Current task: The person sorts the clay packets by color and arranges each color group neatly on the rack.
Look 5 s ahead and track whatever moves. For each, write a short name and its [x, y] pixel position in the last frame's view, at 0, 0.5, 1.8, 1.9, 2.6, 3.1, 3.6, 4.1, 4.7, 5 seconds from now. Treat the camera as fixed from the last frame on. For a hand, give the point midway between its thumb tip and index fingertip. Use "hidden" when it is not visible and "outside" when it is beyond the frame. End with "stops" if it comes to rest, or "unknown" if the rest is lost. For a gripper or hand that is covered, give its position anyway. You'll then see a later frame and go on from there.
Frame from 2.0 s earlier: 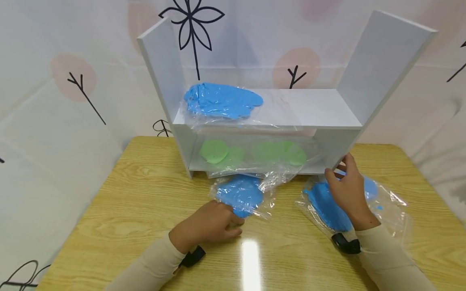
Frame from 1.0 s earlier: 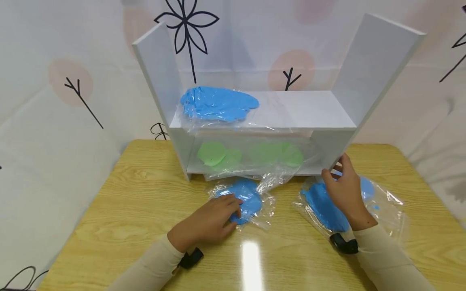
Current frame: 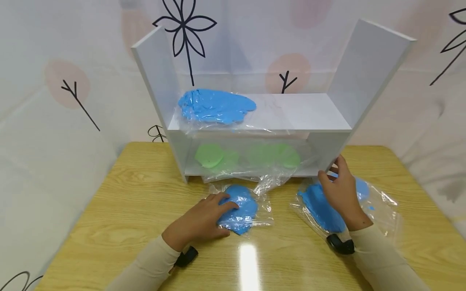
flat blue clay in clear bag: [240, 208] [240, 212] [239, 204] [240, 205] [241, 204] [242, 200] [244, 197] [247, 175] [237, 125] [242, 112]
left hand: [242, 221] [241, 221] [238, 212] [237, 211] [231, 207] [238, 198] [236, 191] [232, 167] [218, 123] [223, 109]

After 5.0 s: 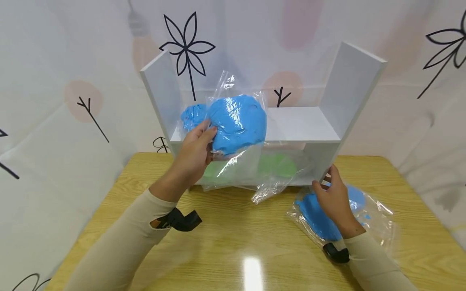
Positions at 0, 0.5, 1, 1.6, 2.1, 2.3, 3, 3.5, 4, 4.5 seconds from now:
flat blue clay in clear bag: [237, 124] [246, 112] [250, 106] [251, 108] [253, 115] [254, 117] [256, 121] stops
left hand: [220, 121] [230, 107] [239, 96] [243, 93] [249, 110] [248, 117] [253, 126] [218, 144] [165, 157] [180, 167]

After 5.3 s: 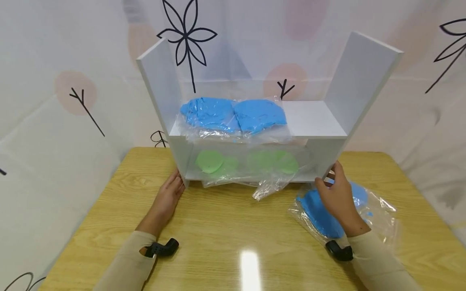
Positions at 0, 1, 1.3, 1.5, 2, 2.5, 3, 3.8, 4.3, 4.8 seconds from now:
right hand: [331, 166] [352, 163] [355, 165] [353, 169] [336, 185] [328, 197] [326, 204] [323, 205] [322, 208] [322, 210]

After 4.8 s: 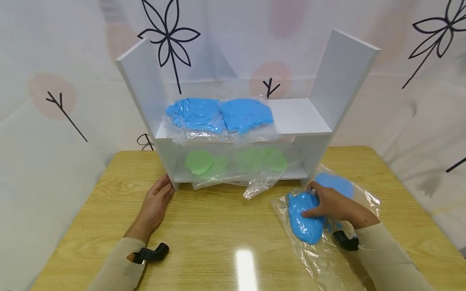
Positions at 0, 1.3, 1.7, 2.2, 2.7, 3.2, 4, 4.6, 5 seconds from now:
blue clay with crumbs in large clear bag: [306, 217] [301, 216] [304, 212] [305, 205] [305, 198] [302, 192] [299, 156] [297, 129] [298, 109]
right hand: [311, 205] [304, 202] [309, 198] [310, 192] [310, 185] [311, 177] [321, 139] [321, 109] [323, 83]

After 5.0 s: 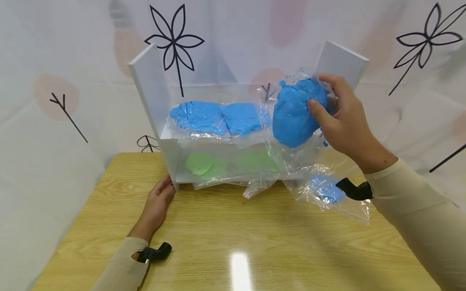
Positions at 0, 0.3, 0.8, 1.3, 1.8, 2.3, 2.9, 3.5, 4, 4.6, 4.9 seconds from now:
blue clay with crumbs in large clear bag: [297, 112] [299, 105] [293, 107] [287, 109] [285, 117] stops
right hand: [319, 89] [322, 77] [314, 79] [306, 89] [297, 105] [292, 111] [290, 113] [312, 123] [360, 131] [371, 144] [350, 160]

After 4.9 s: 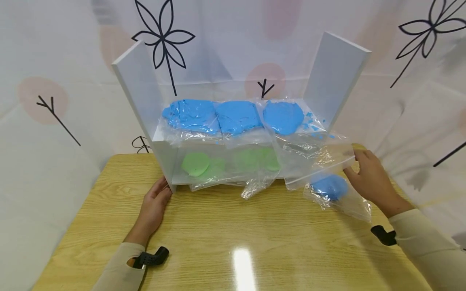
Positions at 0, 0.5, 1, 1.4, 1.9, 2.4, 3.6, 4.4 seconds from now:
round blue clay in small clear bag: [329, 187] [329, 187] [328, 186] [328, 186] [327, 188] [328, 190] [329, 200] [327, 207]
right hand: [351, 157] [340, 177] [337, 184] [335, 186] [336, 188] [339, 191] [343, 193] [339, 200]

